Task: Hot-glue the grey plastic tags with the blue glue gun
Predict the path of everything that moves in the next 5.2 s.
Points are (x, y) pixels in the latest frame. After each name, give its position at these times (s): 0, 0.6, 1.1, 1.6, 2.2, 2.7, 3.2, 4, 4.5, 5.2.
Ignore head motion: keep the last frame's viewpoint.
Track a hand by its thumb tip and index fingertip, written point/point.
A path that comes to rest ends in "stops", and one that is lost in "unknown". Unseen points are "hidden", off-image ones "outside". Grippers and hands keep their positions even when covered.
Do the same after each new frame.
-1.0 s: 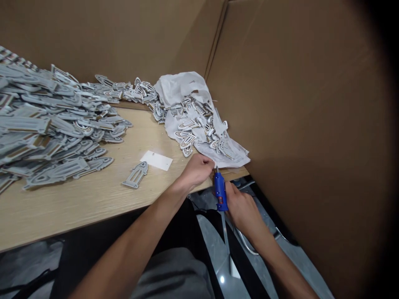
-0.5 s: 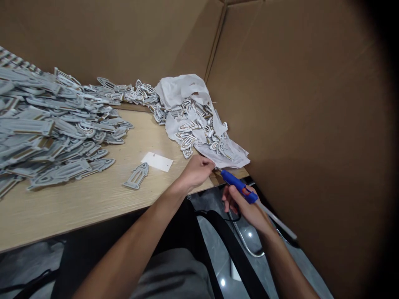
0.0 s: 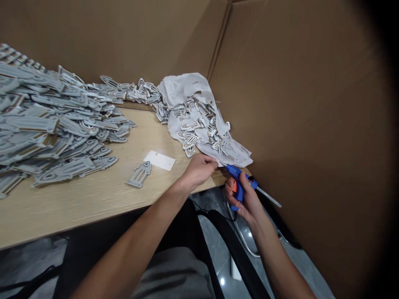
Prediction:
blue glue gun: (240, 180) (233, 182) (227, 189) (223, 186) (221, 190) (220, 194) (266, 176) (199, 158) (174, 151) (165, 150)
grey plastic tag: (139, 174) (139, 174) (139, 174) (139, 174) (139, 174) (139, 174) (136, 174) (132, 175) (121, 167) (121, 162)
left hand: (218, 165)/(218, 172) (218, 165)/(220, 172) (216, 168)/(217, 174) (215, 170)/(211, 175) (215, 171)/(212, 173) (215, 170)/(213, 173) (167, 160)/(162, 165) (134, 177)/(131, 171) (127, 169)/(125, 164) (124, 165)/(115, 162)
right hand: (241, 172)/(230, 186) (221, 181)/(221, 193) (234, 193)/(229, 188) (237, 186)/(232, 186) unknown

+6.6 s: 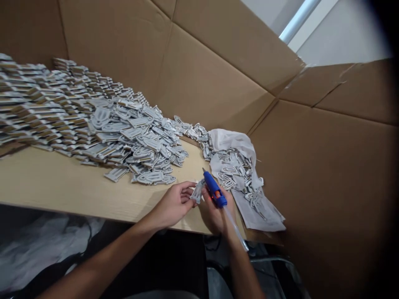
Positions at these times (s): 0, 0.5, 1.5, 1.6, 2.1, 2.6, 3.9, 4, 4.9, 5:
blue glue gun: (214, 189) (210, 190) (218, 199) (216, 200) (216, 200) (215, 200) (216, 200) (217, 199) (238, 199) (239, 199)
grey plastic tag: (198, 191) (196, 190) (189, 189) (189, 187) stops
left hand: (199, 203)/(200, 188) (200, 197)/(197, 190) (195, 185)/(187, 185) (196, 189)/(187, 184) (198, 196)/(191, 185) (200, 197)/(194, 186) (201, 197)/(195, 187) (200, 196)/(195, 186) (199, 190)/(193, 187) (199, 190)/(195, 189)
right hand: (202, 190)/(203, 194) (200, 193)/(201, 195) (217, 199)/(206, 214) (214, 200)/(204, 215) (216, 201)/(205, 214) (213, 200)/(204, 213) (212, 199)/(211, 223) (212, 199)/(211, 223) (233, 197)/(221, 204) (236, 198)/(224, 205)

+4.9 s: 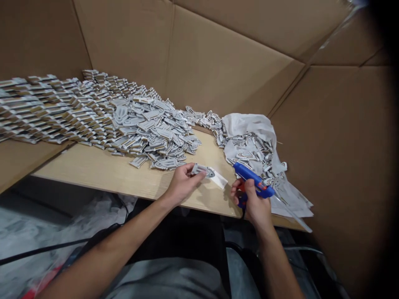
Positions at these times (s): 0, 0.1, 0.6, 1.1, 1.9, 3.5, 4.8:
blue glue gun: (251, 181) (253, 181) (233, 185) (231, 185) (228, 187) (242, 181) (237, 176)
grey plastic tag: (203, 170) (204, 171) (203, 179) (202, 180) (202, 179) hidden hidden
left hand: (210, 172)/(205, 171) (210, 172)/(207, 172) (207, 175)/(204, 179) (207, 176)/(203, 179) (204, 175)/(200, 180) (163, 122)/(161, 120) (217, 133)/(216, 129)
right hand: (245, 178)/(234, 186) (248, 179)/(237, 188) (229, 186)/(223, 201) (225, 186)/(224, 205) (217, 188)/(224, 205) (240, 172)/(228, 189) (223, 178)/(225, 181)

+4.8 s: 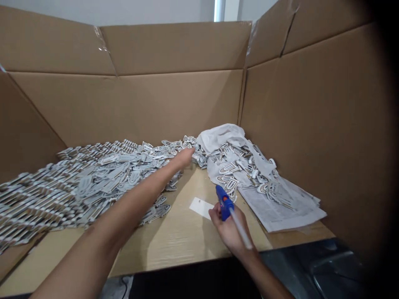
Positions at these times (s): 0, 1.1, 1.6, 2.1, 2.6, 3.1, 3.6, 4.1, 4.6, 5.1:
blue glue gun: (224, 202) (225, 200) (213, 213) (208, 219) (206, 221) (222, 211) (214, 217) (212, 218) (213, 219) (204, 229)
grey plastic tag: hidden (191, 214) (196, 223) (197, 229) (196, 232) (186, 218) (185, 214) stops
left hand: (196, 158)/(194, 154) (197, 216)/(192, 217) (201, 230)/(207, 225) (200, 237)/(208, 222) (199, 238)/(207, 225) (191, 214)/(188, 213) (195, 217)/(187, 209) stops
right hand: (210, 211)/(215, 212) (211, 207)/(213, 205) (209, 221)/(209, 225) (204, 226)/(206, 235) (205, 227)/(204, 235) (208, 219)/(214, 222) (206, 226)/(211, 235) (204, 227)/(212, 236) (204, 228)/(214, 238) (204, 237)/(206, 241)

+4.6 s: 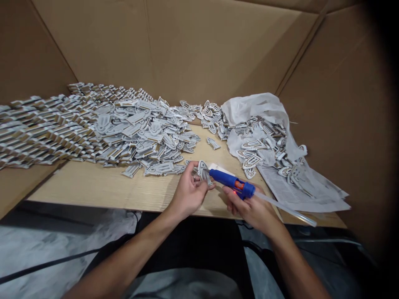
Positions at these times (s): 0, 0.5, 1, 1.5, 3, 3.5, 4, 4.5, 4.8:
blue glue gun: (232, 183) (222, 189) (264, 174) (242, 181) (238, 182) (238, 183) (227, 191) (307, 177) (277, 169)
right hand: (222, 188)/(228, 199) (222, 195)/(223, 199) (249, 177)/(252, 184) (231, 186)/(235, 197) (227, 188)/(226, 193) (226, 189)/(227, 194) (225, 199)/(227, 201) (270, 175)/(265, 181) (264, 167)/(256, 177)

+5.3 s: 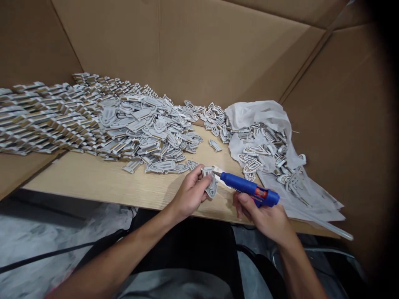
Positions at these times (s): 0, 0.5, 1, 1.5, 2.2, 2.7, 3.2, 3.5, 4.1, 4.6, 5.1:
blue glue gun: (249, 189) (245, 188) (244, 188) (235, 198) (305, 184) (291, 176) (238, 169) (228, 159) (257, 176) (252, 176) (253, 175)
grey plastic tag: (209, 182) (209, 184) (209, 183) (209, 183) (202, 166) hidden hidden hidden hidden hidden hidden
grey plastic tag: (193, 165) (193, 165) (193, 165) (193, 165) (193, 165) (193, 165) (205, 168) (207, 164) (219, 172) (222, 174) (225, 175)
left hand: (216, 173)/(209, 180) (215, 175)/(209, 182) (215, 175)/(208, 182) (213, 176)/(209, 182) (202, 164)/(200, 165) (160, 109)/(158, 107) (205, 174)/(203, 173) (214, 166)/(209, 165) (220, 171)/(218, 175) (232, 181)/(229, 182) (233, 184)/(232, 185)
right hand: (237, 192)/(238, 207) (232, 193)/(239, 210) (231, 194)/(244, 214) (228, 203)/(237, 209) (278, 180)/(277, 193) (274, 173)/(271, 191) (235, 178)/(234, 172) (225, 170)/(225, 165) (235, 177)/(242, 184) (228, 180)/(236, 188) (227, 178)/(235, 183)

